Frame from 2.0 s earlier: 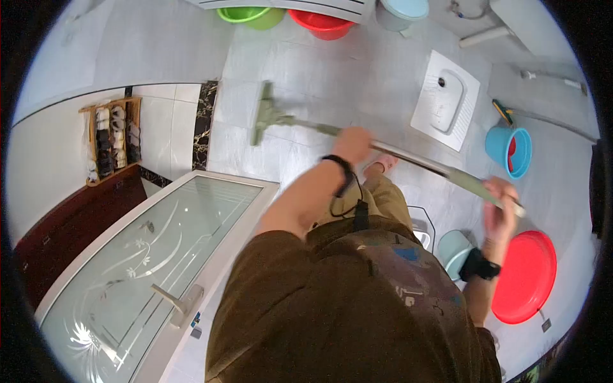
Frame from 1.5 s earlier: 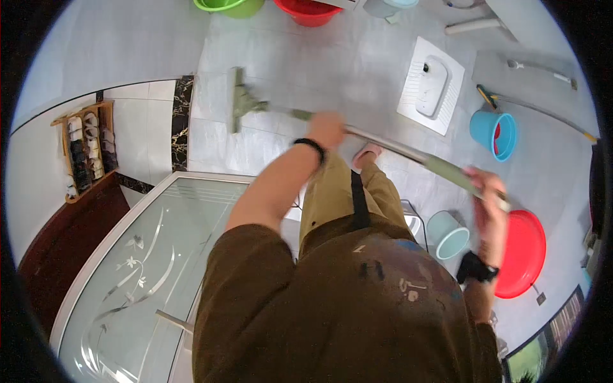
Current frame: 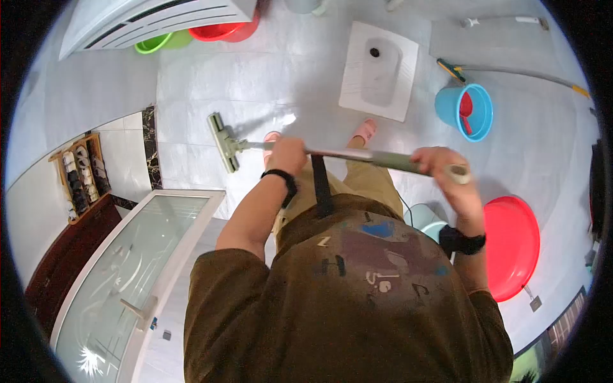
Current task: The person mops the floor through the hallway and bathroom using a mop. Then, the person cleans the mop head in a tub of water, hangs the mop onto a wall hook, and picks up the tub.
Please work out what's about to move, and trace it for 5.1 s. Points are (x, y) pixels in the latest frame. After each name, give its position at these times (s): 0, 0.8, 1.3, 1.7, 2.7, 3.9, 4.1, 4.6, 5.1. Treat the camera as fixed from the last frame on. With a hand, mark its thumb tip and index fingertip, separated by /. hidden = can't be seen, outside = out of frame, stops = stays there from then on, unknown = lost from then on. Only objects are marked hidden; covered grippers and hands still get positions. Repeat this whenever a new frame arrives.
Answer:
green sponge mop with metal pole: (312, 151) (425, 117) (410, 100) (456, 122) (305, 186) (205, 261) (223, 227) (318, 201) (437, 132)
left hand: (301, 149)/(299, 148) (429, 117)/(429, 114) (404, 105)/(402, 103) (473, 139)/(471, 136) (304, 166)/(301, 165) (214, 227)/(214, 225) (235, 202)/(235, 198) (326, 184)/(324, 184) (450, 122)/(447, 119)
right hand: (435, 175)/(435, 172) (583, 217)/(571, 212) (530, 188)/(522, 187) (576, 248)/(566, 246) (420, 231)/(423, 211) (152, 285)/(157, 280) (162, 219)/(172, 212) (437, 176)/(436, 194) unknown

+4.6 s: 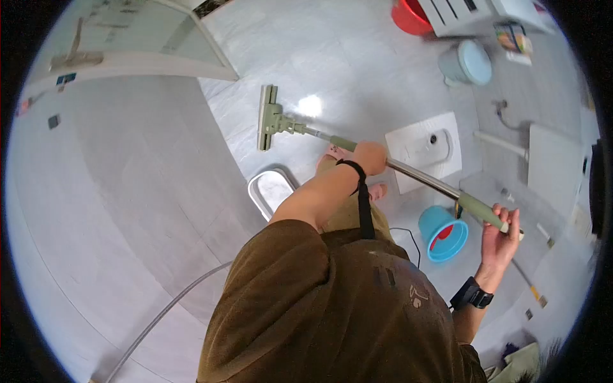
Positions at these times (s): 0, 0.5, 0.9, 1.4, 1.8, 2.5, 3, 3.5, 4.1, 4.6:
green sponge mop with metal pole: (388, 162) (483, 208) (483, 240) (495, 241) (493, 231) (505, 213) (499, 254) (508, 198) (510, 247) (479, 295)
left hand: (379, 161)/(375, 160) (479, 215)/(478, 212) (465, 228)/(463, 227) (473, 226)/(472, 222) (468, 222)/(466, 219) (482, 201)/(479, 201) (477, 249)/(475, 249) (475, 179)/(475, 180) (482, 233)/(481, 234) (454, 282)/(458, 285)
right hand: (519, 210)/(510, 220) (542, 314)/(536, 312) (515, 314)/(509, 316) (511, 317)/(505, 318) (515, 311)/(510, 314) (514, 295)/(510, 296) (510, 338)/(504, 341) (523, 273)/(520, 277) (523, 323)/(517, 325) (504, 324)/(491, 325)

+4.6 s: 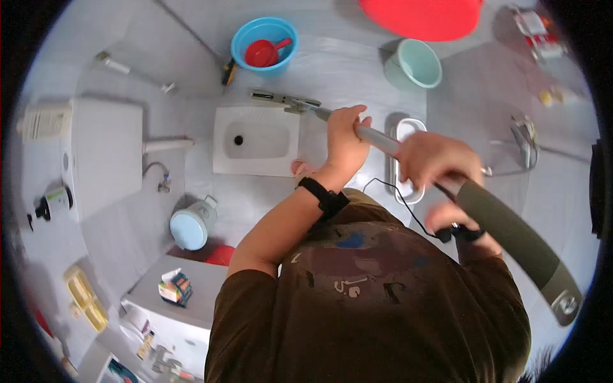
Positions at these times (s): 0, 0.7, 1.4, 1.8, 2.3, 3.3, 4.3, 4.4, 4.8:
green sponge mop with metal pole: (372, 136) (519, 260) (505, 213) (510, 212) (535, 219) (528, 208) (459, 174) (440, 172) (379, 179)
left hand: (365, 119)/(361, 108) (348, 179)/(344, 159) (301, 173)/(297, 157) (370, 178)/(373, 161) (377, 184)/(376, 168) (294, 188)/(288, 182) (439, 169)/(436, 161) (414, 161)/(409, 157) (368, 186)/(353, 195)
right hand: (437, 237)/(438, 190) (561, 286)/(549, 278) (530, 208)/(523, 215) (530, 205)/(524, 211) (568, 225)/(561, 227) (585, 226)/(578, 229) (476, 170)/(488, 167) (444, 181)/(452, 176) (416, 193)/(416, 191)

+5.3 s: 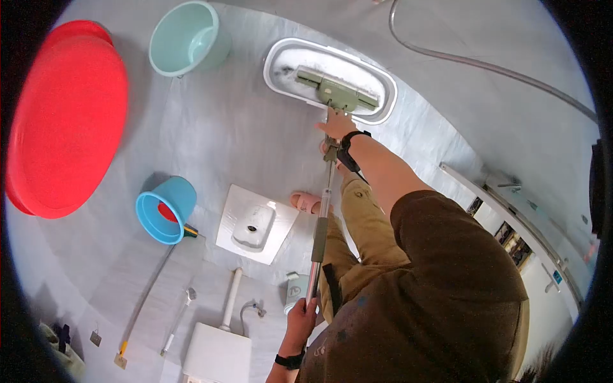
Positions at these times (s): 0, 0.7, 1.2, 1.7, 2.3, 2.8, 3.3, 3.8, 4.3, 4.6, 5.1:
green sponge mop with metal pole: (319, 244) (326, 239) (313, 232) (300, 237) (314, 227) (307, 226) (308, 225) (306, 248) (298, 292) (289, 323) (325, 337)
left hand: (314, 297)/(313, 309) (316, 328)/(324, 332) (302, 308)/(311, 323) (284, 313)/(281, 328) (303, 312)/(306, 327) (296, 305)/(299, 320) (293, 309)/(296, 326) (291, 327)/(292, 341) (289, 347)/(283, 356) (281, 364)/(276, 368) (326, 366)/(318, 368)
right hand: (317, 123)/(332, 105) (317, 101)/(337, 93) (324, 111)/(344, 102) (325, 109)/(341, 110) (318, 91)/(335, 94) (315, 126)/(334, 118) (320, 88)/(332, 93) (325, 100)/(345, 99) (316, 178)/(346, 165) (349, 187)/(354, 186) (377, 140)/(378, 138)

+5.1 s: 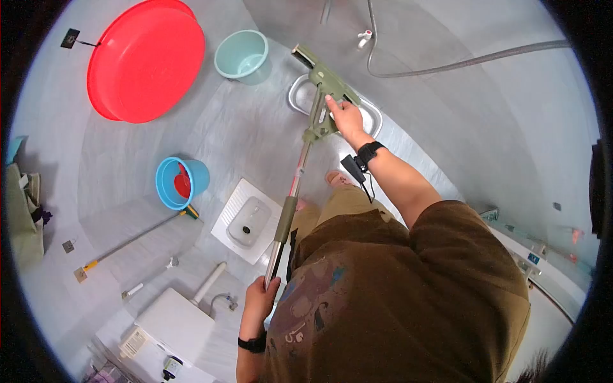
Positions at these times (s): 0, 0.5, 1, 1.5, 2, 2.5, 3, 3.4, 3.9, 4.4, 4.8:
green sponge mop with metal pole: (284, 228) (306, 249) (298, 234) (294, 238) (291, 269) (236, 250) (234, 181) (236, 198) (226, 283) (220, 309) (187, 233)
left hand: (278, 277)/(271, 284) (298, 313)/(299, 312) (293, 275)/(291, 290) (289, 279)/(285, 292) (284, 318)/(289, 321) (238, 275)/(244, 288) (243, 210)/(246, 215) (246, 297)/(245, 287) (228, 367)/(230, 364) outside (218, 308)/(211, 301)
right hand: (329, 95)/(337, 107) (321, 86)/(328, 100) (321, 115)/(340, 115) (318, 130)/(337, 128) (279, 126)/(298, 125) (329, 182)/(339, 169) (292, 158)/(297, 147) (253, 207)/(250, 204) (243, 293)/(243, 288) (240, 315)/(240, 311) (208, 219)/(206, 217)

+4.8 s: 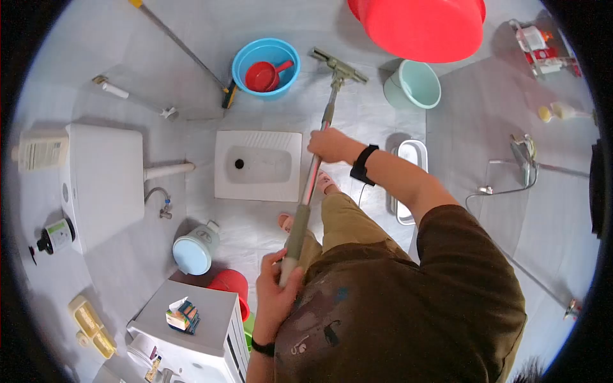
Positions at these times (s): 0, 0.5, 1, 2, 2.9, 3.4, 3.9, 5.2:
green sponge mop with metal pole: (319, 146) (336, 141) (276, 244) (333, 247) (277, 259) (395, 304) (395, 294) (346, 321)
left hand: (297, 268)/(282, 248) (340, 223)/(337, 210) (276, 340)/(271, 325) (307, 300)/(303, 293) (162, 370)/(172, 376) (388, 339)/(379, 339) (398, 313)/(397, 314) outside
right hand: (320, 152)/(320, 148) (337, 144)/(335, 139) (283, 238)/(283, 236) (343, 227)/(348, 220) (255, 250)/(257, 244) (378, 292)/(377, 289) (389, 281)/(388, 279) (326, 305)/(326, 301)

